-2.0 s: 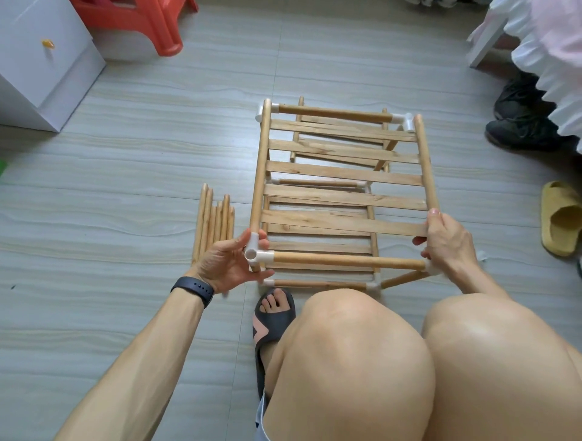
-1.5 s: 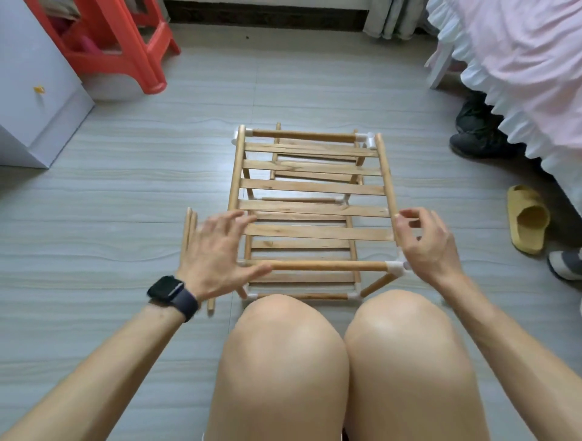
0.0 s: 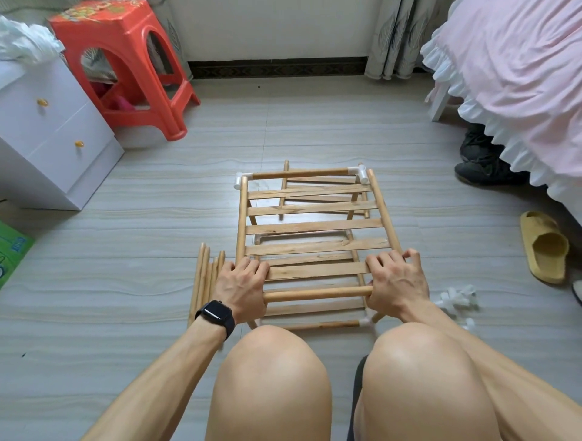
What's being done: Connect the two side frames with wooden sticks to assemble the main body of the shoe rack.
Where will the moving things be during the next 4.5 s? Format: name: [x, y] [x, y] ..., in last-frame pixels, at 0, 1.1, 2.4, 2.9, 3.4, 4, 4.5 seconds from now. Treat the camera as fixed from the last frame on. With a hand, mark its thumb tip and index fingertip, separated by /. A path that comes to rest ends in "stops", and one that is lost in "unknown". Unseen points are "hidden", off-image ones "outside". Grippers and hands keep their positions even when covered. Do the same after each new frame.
wooden slatted shoe rack frame: [314, 238] [330, 233] [339, 222] [346, 234] [347, 225] [342, 231] [340, 238]
left hand: [253, 301]/[258, 282] [270, 231]/[254, 233] [271, 278]/[270, 267] [268, 216]/[269, 211] [264, 182]/[267, 198] [262, 186]/[261, 203] [247, 208]/[252, 213]
right hand: [382, 290]/[378, 277] [364, 253]/[358, 229] [312, 280]/[333, 283] [357, 259]/[372, 282] [282, 195]/[295, 193] [279, 222]/[293, 221] [269, 234]/[285, 231]

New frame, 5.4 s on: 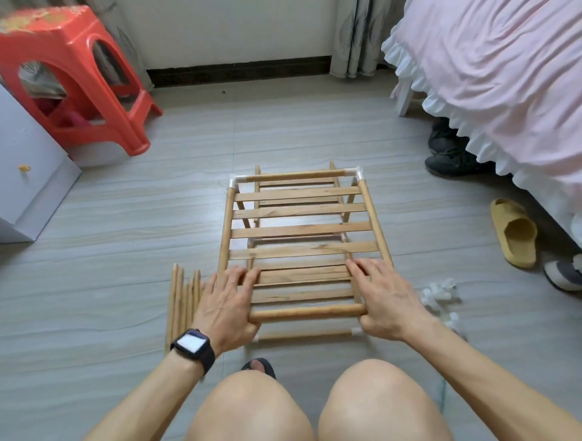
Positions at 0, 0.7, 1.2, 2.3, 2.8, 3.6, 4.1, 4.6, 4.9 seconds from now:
wooden slatted shoe rack frame: [303, 244] [301, 239] [301, 239] [300, 237] [299, 230] [300, 241] stops
left hand: [256, 324]/[257, 271] [248, 311]/[250, 277] [240, 315]/[245, 282] [237, 208]/[210, 196] [262, 191]/[246, 164] [232, 233]/[231, 240] [228, 240]/[224, 249] [258, 262]/[244, 229] [262, 264]/[251, 234]
right hand: [362, 314]/[351, 262] [363, 300]/[354, 266] [377, 303]/[370, 275] [342, 202]/[360, 187] [314, 189]/[322, 158] [367, 224]/[366, 228] [366, 227]/[370, 232] [324, 252]/[326, 222] [324, 255]/[327, 224]

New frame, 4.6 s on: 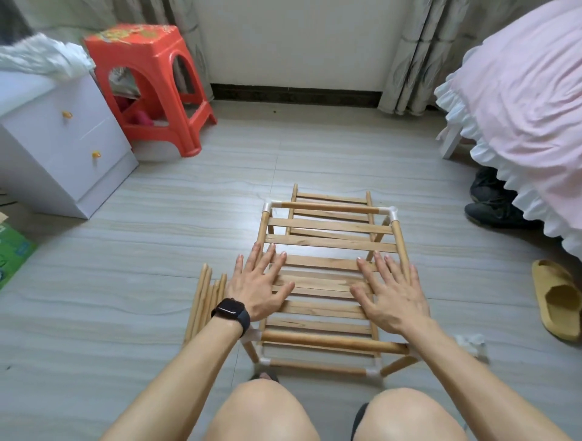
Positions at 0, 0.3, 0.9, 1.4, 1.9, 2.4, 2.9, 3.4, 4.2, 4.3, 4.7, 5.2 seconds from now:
wooden stick: [221, 289] [221, 289] [220, 305] [218, 272] [297, 147] [286, 156] [262, 157] stops
wooden stick: hidden hidden hidden hidden [195, 257] [195, 257] [195, 257] [195, 257] [226, 304] [229, 300] [221, 213] [437, 200]
left hand: [291, 279]/[283, 245] [294, 282]/[287, 251] [224, 325]/[217, 323] [225, 284]/[220, 281] [282, 223]/[268, 201] [293, 238]/[274, 215] [291, 241]/[273, 218] [243, 235]/[235, 229] [226, 336]/[222, 335] [234, 327]/[231, 326] [227, 253]/[231, 240] [348, 249]/[339, 220]
right hand: [356, 282]/[361, 253] [356, 286]/[362, 255] [266, 253]/[267, 227] [265, 255]/[268, 231] [305, 137]/[306, 156] [287, 147]/[291, 162] [257, 152]/[266, 161] [265, 198]/[280, 179] [280, 257]/[286, 229] [281, 257]/[286, 230] [273, 253]/[284, 230] [440, 175]/[443, 191]

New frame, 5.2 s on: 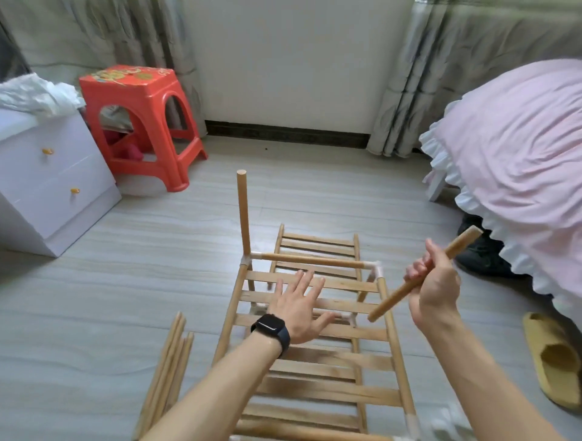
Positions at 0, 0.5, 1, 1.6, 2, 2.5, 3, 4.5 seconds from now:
wooden stick: [425, 274] [422, 222] [407, 221] [401, 229] stops
wooden stick: [178, 377] [178, 377] [178, 377] [178, 377] [178, 377] [178, 377] [193, 368] [481, 434]
left hand: [333, 311]/[323, 276] [337, 311]/[327, 277] [337, 312]/[328, 278] [335, 317]/[327, 284] [300, 314]/[302, 283] [182, 383]/[177, 375] [187, 402]/[184, 389] [351, 382]/[358, 344]
right hand: [428, 241]/[431, 260] [416, 200]/[422, 215] [395, 208]/[402, 222] [389, 213]/[390, 224] [342, 279]/[363, 261] [258, 316]/[263, 282] [257, 315]/[263, 284] [455, 392]/outside

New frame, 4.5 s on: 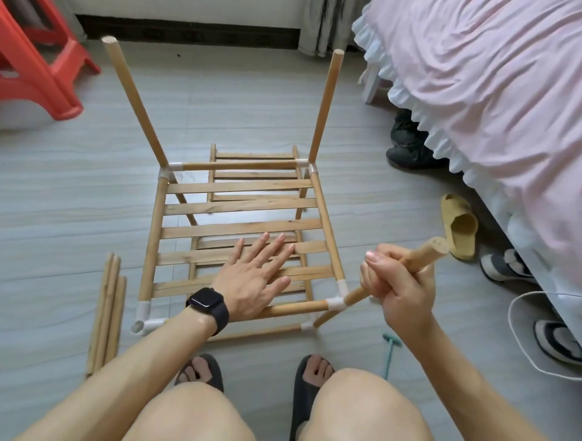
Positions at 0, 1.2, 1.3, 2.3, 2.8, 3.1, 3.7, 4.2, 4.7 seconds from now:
wooden stick: [115, 320] [115, 320] [115, 320] [146, 324] [111, 232] [149, 241] [86, 292] [111, 287] [65, 314]
left hand: [288, 273]/[292, 240] [157, 293]/[165, 257] [131, 285]/[133, 259] [150, 356]/[144, 356] [82, 310]/[102, 287] [129, 339]/[120, 301] [145, 331]/[156, 317] [89, 308]/[102, 283] [30, 226]/[6, 291]
right hand: [370, 249]/[386, 285] [263, 294]/[257, 294] [232, 274]/[227, 263] [188, 245]/[189, 215] [84, 222]/[130, 213] [92, 178]/[142, 198] [7, 306]/[42, 320] [89, 332]/[102, 303] [206, 287]/[214, 240]

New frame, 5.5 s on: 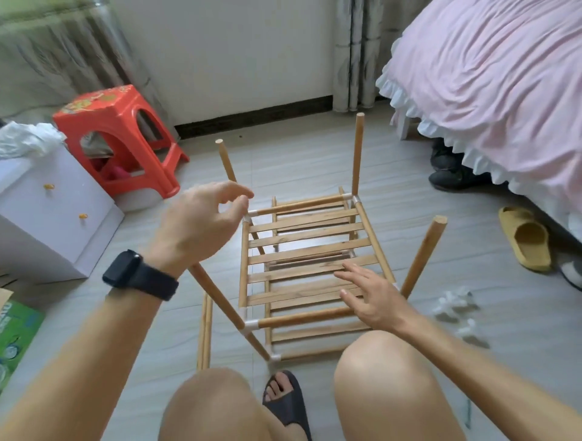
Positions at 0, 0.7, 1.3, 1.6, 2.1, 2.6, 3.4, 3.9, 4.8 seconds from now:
white plastic corner connector: [467, 329] [467, 329] [454, 316] [459, 252] [457, 182] [450, 204] [442, 211] [429, 220] [429, 220]
left hand: [249, 191]/[255, 190] [370, 280]/[367, 255] [368, 280]/[364, 256] [366, 266]/[358, 245] [448, 191]/[442, 178] [448, 208]/[439, 197] [429, 219]/[429, 202] [363, 239]/[348, 221] [361, 254]/[355, 225]
right hand: [339, 290]/[332, 270] [463, 354]/[465, 338] [449, 315]/[447, 310] [455, 259]/[465, 237] [460, 200]/[468, 169] [462, 190]/[441, 194] [456, 202]/[420, 208] [454, 287]/[451, 282] [424, 317]/[421, 311]

